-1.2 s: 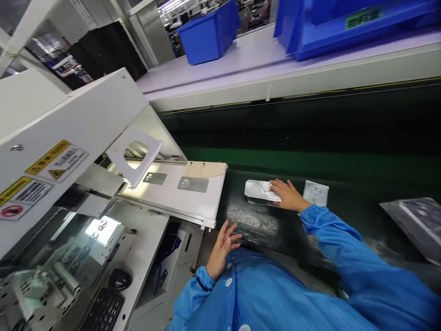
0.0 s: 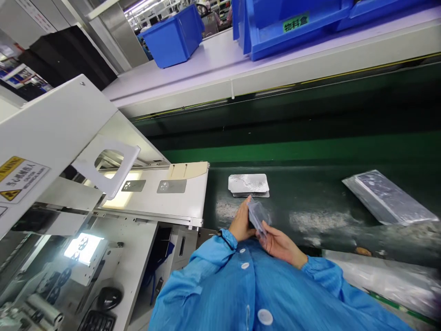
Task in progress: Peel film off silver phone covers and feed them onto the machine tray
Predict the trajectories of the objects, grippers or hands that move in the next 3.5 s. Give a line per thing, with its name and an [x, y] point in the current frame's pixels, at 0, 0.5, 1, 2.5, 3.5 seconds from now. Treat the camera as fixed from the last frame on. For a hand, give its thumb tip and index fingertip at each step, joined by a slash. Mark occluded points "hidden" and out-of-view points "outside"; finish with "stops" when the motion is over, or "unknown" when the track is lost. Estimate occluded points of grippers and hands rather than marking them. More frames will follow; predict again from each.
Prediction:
stack of silver phone covers: [258, 217] [245, 211] [243, 209] [243, 206] [242, 204]
clear plastic sleeve: [258, 217] [247, 211] [244, 208] [243, 206] [244, 201]
left hand: [260, 230]/[252, 200] [244, 223]/[247, 206] [245, 221]/[244, 204] [243, 212]/[243, 207] [245, 213]/[240, 205]
right hand: [259, 221]/[259, 228] [250, 217]/[251, 215] [242, 210]/[243, 205] [237, 207]/[233, 200] [243, 198]/[237, 200]

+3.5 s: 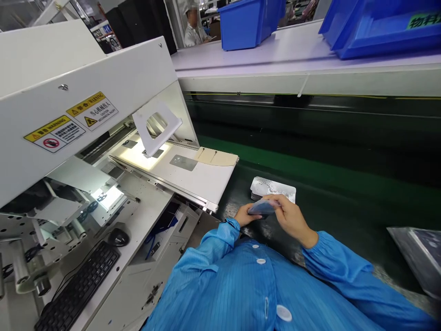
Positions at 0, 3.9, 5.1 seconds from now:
stack of silver phone covers: [262, 208] [261, 233] [170, 259]
left hand: [263, 218]/[259, 208] [259, 232]/[261, 227] [165, 251]/[173, 246]

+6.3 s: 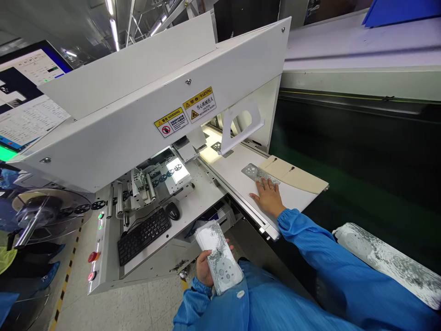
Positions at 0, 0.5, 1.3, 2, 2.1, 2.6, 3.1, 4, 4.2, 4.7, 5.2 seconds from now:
stack of silver phone covers: [218, 257] [222, 255] [231, 255] [277, 265] [287, 270] [324, 293] [370, 311] [349, 282] [343, 277] [340, 275] [339, 271]
silver phone cover: hidden hidden [265, 257] [386, 258] stops
clear plastic film: hidden hidden hidden hidden hidden outside outside [414, 311] [397, 303] [384, 293] [383, 290]
left hand: [213, 249]/[222, 245] [216, 247]/[232, 243] [235, 254]/[236, 244] [281, 266]/[276, 254] [293, 273]/[285, 256] [320, 280]/[316, 267] [385, 324]/[366, 285] [344, 293]/[348, 274] [341, 293]/[344, 276] [335, 287]/[334, 269] [337, 288]/[340, 270]
right hand: [251, 192]/[256, 181] [251, 192]/[255, 184] [260, 240]/[260, 224] [400, 276]/[429, 279] [406, 279]/outside [360, 273]/[343, 261] [431, 307]/[421, 308] [383, 300]/[368, 299] [380, 299]/[360, 293] [371, 283]/[360, 281] [383, 289]/[359, 277]

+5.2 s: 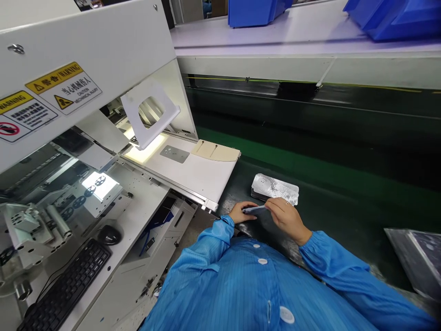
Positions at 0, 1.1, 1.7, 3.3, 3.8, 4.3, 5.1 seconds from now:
stack of silver phone covers: [254, 209] [263, 207] [259, 206] [267, 232] [271, 245] [243, 237] [195, 223]
clear plastic film: [257, 207] [265, 199] [266, 200] hidden outside outside hidden
left hand: [257, 220]/[257, 207] [261, 218]/[258, 207] [261, 217]/[259, 206] [271, 232]/[264, 221] [273, 245]/[269, 236] unknown
right hand: [272, 206]/[261, 206] [277, 195]/[275, 197] [271, 199]/[268, 198] unknown

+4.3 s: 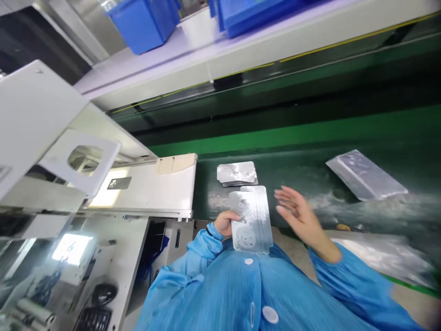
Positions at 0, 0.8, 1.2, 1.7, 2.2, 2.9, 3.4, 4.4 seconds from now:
stack of silver phone covers: [219, 227] [171, 238] [153, 264] [149, 269] [147, 266] [164, 236] [183, 222] [202, 223]
silver phone cover: hidden [175, 212] [152, 188] [144, 182] [139, 182] [129, 185] stops
right hand: [280, 210]/[279, 194] [178, 194]/[193, 192] [173, 190]/[174, 187] [157, 198]/[158, 188] [153, 198]/[154, 189] [152, 221]/[147, 213] [171, 219]/[169, 197] [215, 213]/[200, 218]

